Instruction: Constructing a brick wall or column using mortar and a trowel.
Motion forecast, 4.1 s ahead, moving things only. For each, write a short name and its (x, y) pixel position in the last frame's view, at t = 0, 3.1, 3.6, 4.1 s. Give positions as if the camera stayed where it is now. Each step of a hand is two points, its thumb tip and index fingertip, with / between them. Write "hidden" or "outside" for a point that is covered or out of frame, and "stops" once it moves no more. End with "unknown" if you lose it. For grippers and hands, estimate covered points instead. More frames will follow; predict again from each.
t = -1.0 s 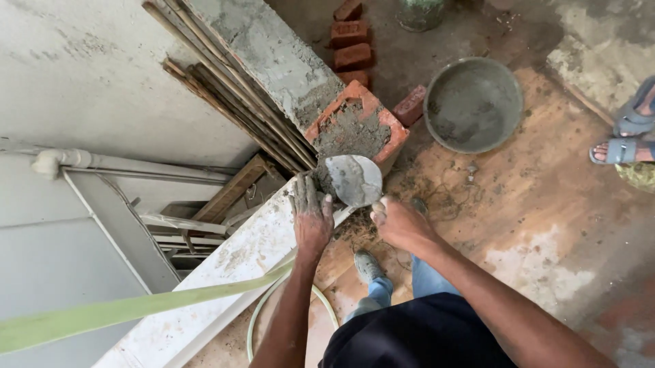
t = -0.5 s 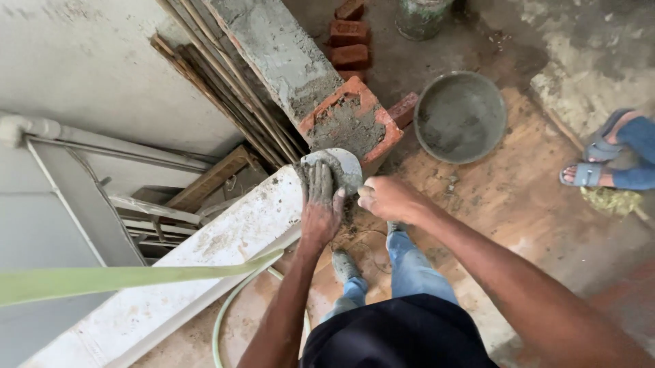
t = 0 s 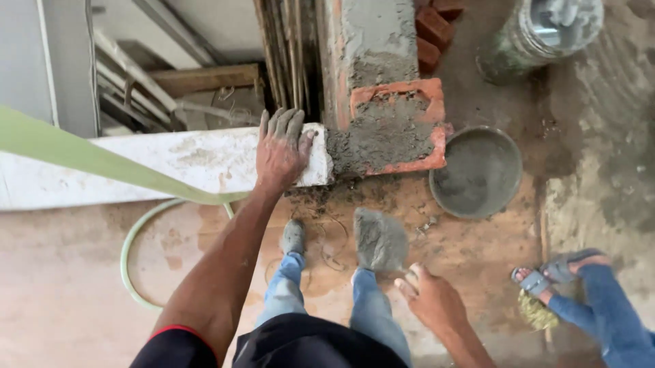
metal trowel with wooden handle: (382, 243) (442, 189) (398, 226) hidden
right hand: (400, 287)/(411, 272) (448, 207)/(453, 202) (414, 254)/(418, 244) (394, 262)/(401, 259)

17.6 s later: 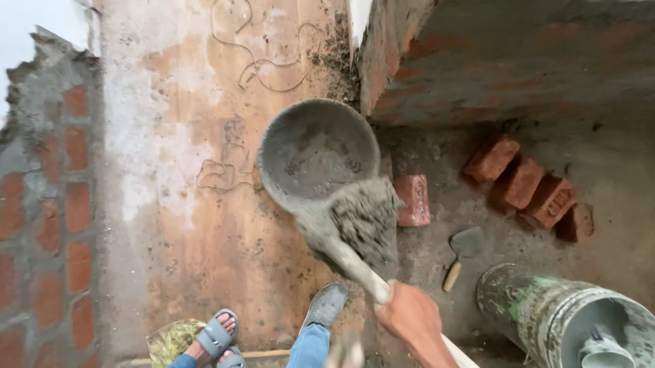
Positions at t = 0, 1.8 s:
long-handled shovel: (358, 250) outside
left hand: (352, 325)/(350, 310) outside
right hand: (384, 306)/(390, 297) outside

